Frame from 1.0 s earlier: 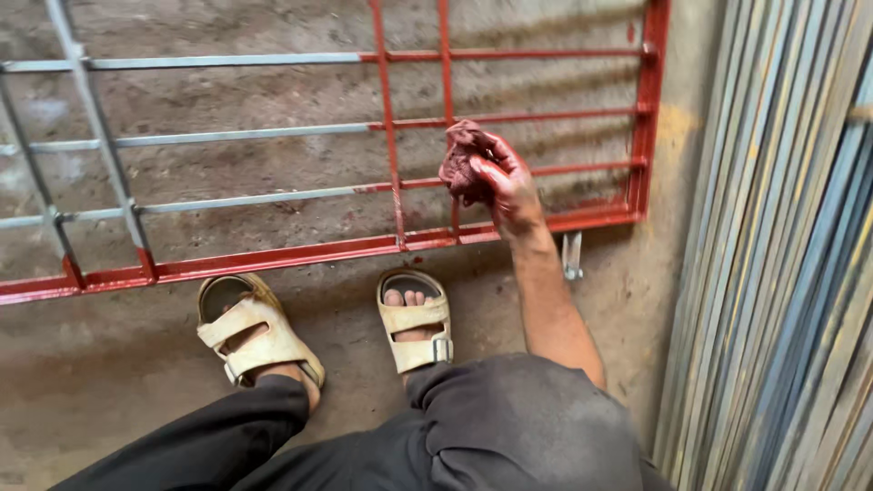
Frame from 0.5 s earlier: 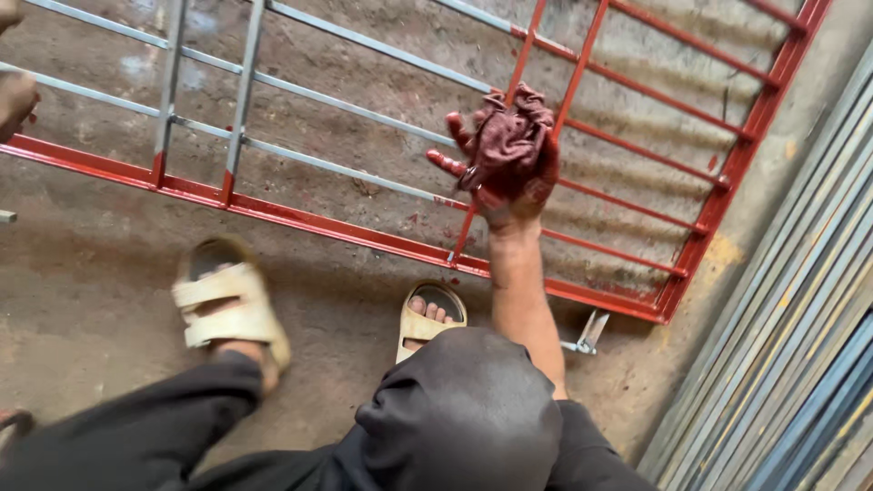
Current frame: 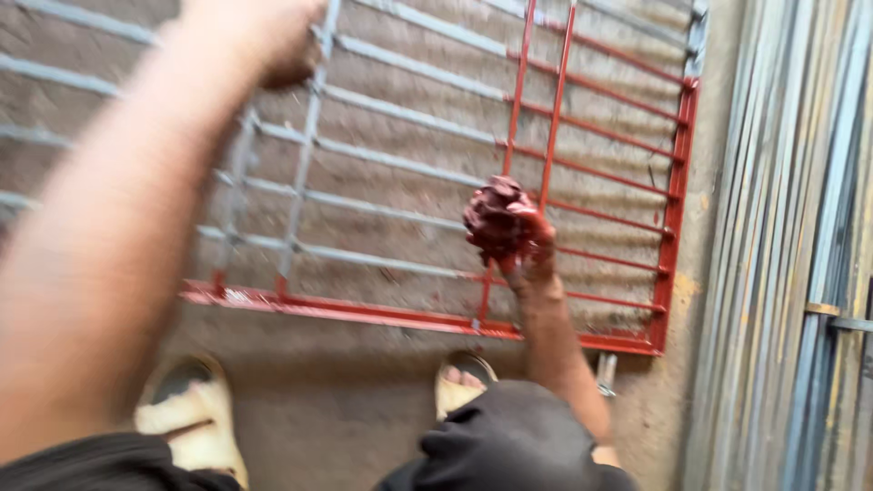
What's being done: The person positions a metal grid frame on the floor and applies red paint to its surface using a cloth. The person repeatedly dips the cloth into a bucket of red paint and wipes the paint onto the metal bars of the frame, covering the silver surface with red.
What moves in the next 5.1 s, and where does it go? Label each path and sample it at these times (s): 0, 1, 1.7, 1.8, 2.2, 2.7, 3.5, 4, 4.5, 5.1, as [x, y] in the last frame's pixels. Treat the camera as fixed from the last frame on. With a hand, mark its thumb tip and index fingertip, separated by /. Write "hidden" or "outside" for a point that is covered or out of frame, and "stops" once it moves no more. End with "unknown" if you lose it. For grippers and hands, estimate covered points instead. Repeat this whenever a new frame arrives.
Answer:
red paint-soaked cloth: [496, 218] [402, 163] [355, 186] [359, 186] [350, 186] [319, 185] [318, 197] [293, 191] stops
left hand: [310, 50]/[300, 22] [236, 132]/[229, 108] [225, 138]/[227, 115] [224, 139]/[225, 112] [190, 105]/[189, 52] [15, 13]/outside unknown
right hand: [515, 215]/[503, 189] [399, 189]/[390, 176] [353, 206]/[353, 191] [357, 205]/[356, 191] [348, 207]/[350, 195] [318, 206]/[320, 196] [315, 214]/[321, 202] [290, 212]/[299, 199] [295, 214]/[301, 203] [292, 217]/[297, 207]

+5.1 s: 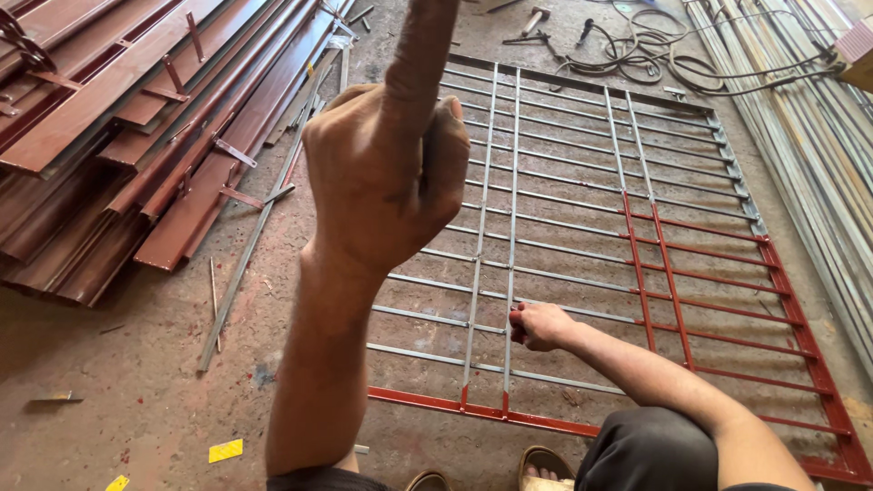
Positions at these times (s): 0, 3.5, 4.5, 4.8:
red paint-soaked cloth: [517, 323] [645, 412] [634, 400] [632, 398]
right hand: [519, 338]/[521, 332] [634, 406]/[649, 403] [628, 397]/[639, 397] [626, 395]/[638, 394]

